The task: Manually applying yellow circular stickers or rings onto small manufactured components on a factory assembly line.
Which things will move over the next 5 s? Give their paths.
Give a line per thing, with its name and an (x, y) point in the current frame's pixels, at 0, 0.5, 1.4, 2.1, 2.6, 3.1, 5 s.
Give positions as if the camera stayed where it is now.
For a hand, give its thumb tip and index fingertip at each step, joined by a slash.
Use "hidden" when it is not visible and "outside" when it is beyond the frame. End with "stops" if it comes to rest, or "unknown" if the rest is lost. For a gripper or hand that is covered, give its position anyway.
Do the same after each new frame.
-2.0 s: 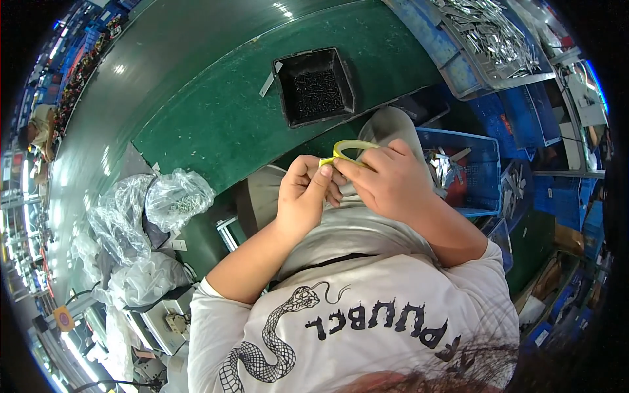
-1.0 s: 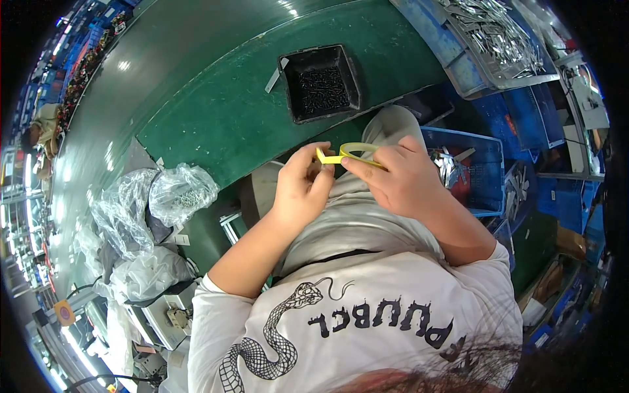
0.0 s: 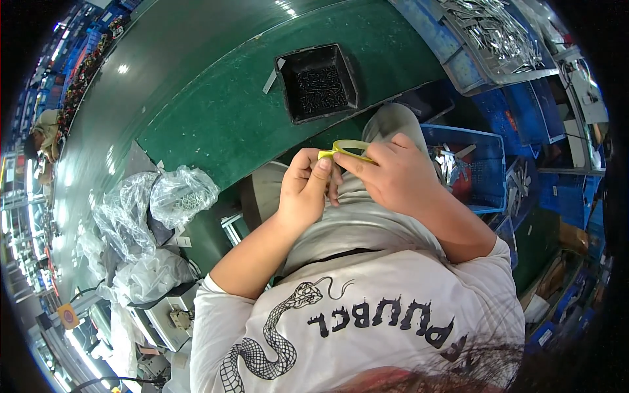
yellow tape roll: (356, 152) (358, 147) (325, 63) (316, 62) (380, 33) (393, 42) (393, 42)
bent metal strip: (328, 175) (319, 177) (270, 73) (259, 118) (254, 169) (320, 181) hidden
left hand: (324, 160)/(331, 159) (313, 147)/(322, 153) (278, 68)/(269, 76) (256, 69)/(250, 77) (228, 110)/(233, 126) (289, 164)/(318, 152) (338, 175)/(336, 169)
right hand: (362, 172)/(339, 155) (366, 166)/(345, 154) (310, 91)/(297, 71) (296, 92)/(293, 79) (378, 56)/(359, 34) (327, 197)/(324, 181) (514, 31)/(511, 32)

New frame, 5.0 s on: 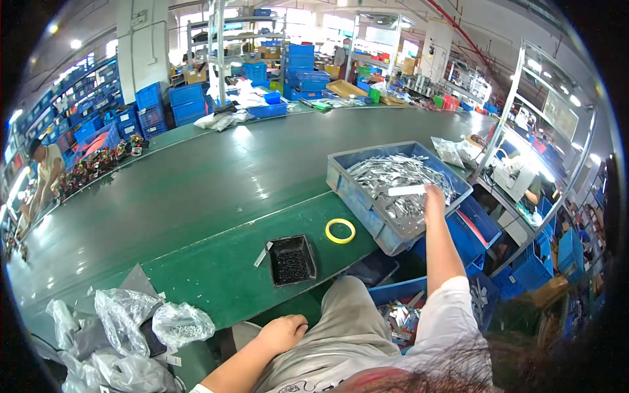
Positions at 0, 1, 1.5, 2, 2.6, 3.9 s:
yellow tape roll: (340, 231) (340, 231) (342, 231) (342, 257) (315, 303) (314, 305)
bent metal strip: (407, 191) (301, 307) (290, 304) (287, 301) (295, 310) (305, 321)
left hand: (305, 327)/(303, 324) (303, 313)/(308, 308) (293, 308)/(297, 304) (291, 303)/(293, 305) (302, 313)/(298, 319) (311, 324)/(306, 322)
right hand: (423, 187)/(422, 189) (334, 247)/(343, 238) (328, 238)/(336, 235) (349, 264)/(350, 264) (322, 314)/(323, 308) (318, 319)/(317, 307)

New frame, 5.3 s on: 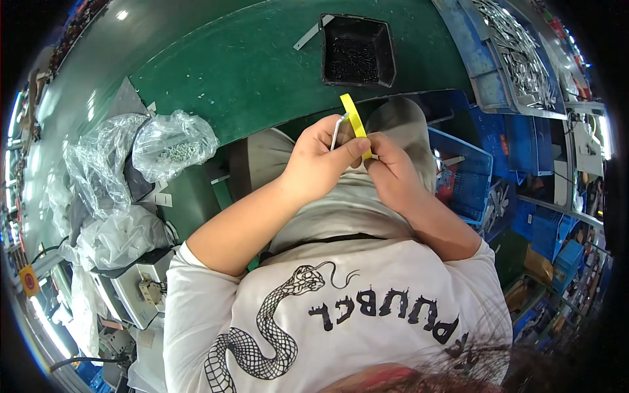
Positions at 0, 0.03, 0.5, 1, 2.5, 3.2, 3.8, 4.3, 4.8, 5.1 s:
yellow tape roll: (356, 126) (355, 126) (352, 126) (356, 129) (377, 116) (374, 129) (368, 135) (373, 126) (369, 140) (370, 153)
bent metal strip: (336, 133) (336, 132) (333, 130) (335, 134) (321, 120) (353, 148) (351, 149) (350, 155) (345, 148) (345, 149)
left hand: (366, 141)/(362, 142) (366, 140)/(361, 141) (363, 139)/(360, 141) (364, 143)/(364, 142) (349, 122)/(348, 126) (350, 149)/(351, 136) (349, 148)/(340, 146) (348, 162)/(345, 155) (344, 163)/(341, 158) (343, 163)/(338, 157)
right hand: (369, 162)/(356, 155) (369, 164)/(354, 155) (367, 160)/(354, 157) (372, 164)/(354, 158) (382, 150)/(376, 124) (372, 159)/(366, 131) (360, 167)/(358, 154) (366, 159)/(359, 131) (365, 162)/(359, 139) (366, 162)/(360, 146)

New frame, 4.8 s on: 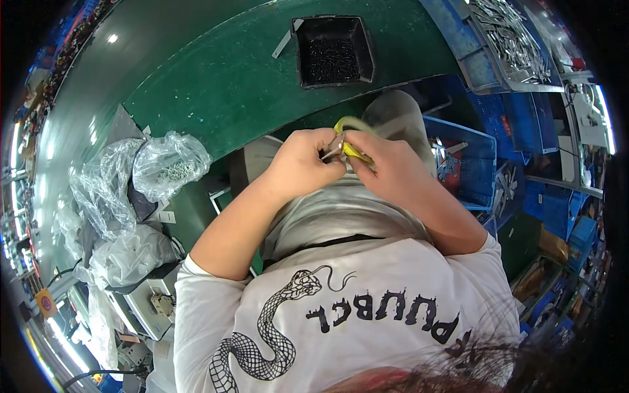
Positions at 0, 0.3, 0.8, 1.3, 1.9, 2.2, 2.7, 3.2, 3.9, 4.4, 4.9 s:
yellow tape roll: (357, 139) (359, 152) (361, 144) (369, 140) (367, 142) (367, 143) (367, 144) (364, 140) (365, 142) (363, 140) (369, 142)
bent metal strip: (333, 149) (334, 150) (331, 145) (336, 138) (338, 142) (336, 143) (335, 144) (332, 141) (333, 142) (330, 141) (319, 167)
left hand: (334, 165)/(330, 160) (334, 165)/(328, 159) (338, 161)/(332, 158) (341, 136)/(344, 146) (343, 144)/(345, 147) (346, 145)/(343, 147) (347, 145)/(341, 147) (343, 141)/(340, 141) (346, 144)/(343, 144) (343, 143)/(339, 147) (324, 130)/(330, 142)
right hand: (355, 161)/(346, 139) (356, 161)/(348, 146) (364, 153)/(357, 148) (371, 145)/(368, 139) (362, 143)/(362, 137) (360, 142)/(361, 137) (362, 143)/(362, 137) (360, 139)/(360, 132) (360, 141)/(359, 134) (360, 144)/(357, 129) (374, 152)/(358, 131)

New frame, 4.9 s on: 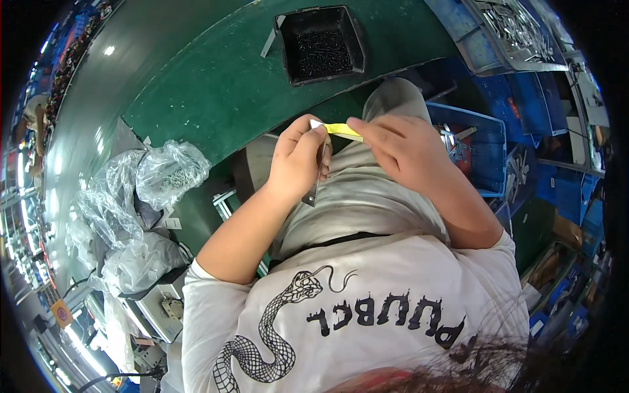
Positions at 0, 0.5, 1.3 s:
yellow tape roll: (366, 135) (374, 137) (384, 152)
bent metal strip: (316, 164) (317, 166) (325, 144)
left hand: (319, 126)/(326, 137) (323, 130)/(329, 140) (330, 132)/(333, 144)
right hand: (373, 145)/(353, 124) (378, 163)/(359, 146) (389, 171)/(370, 153)

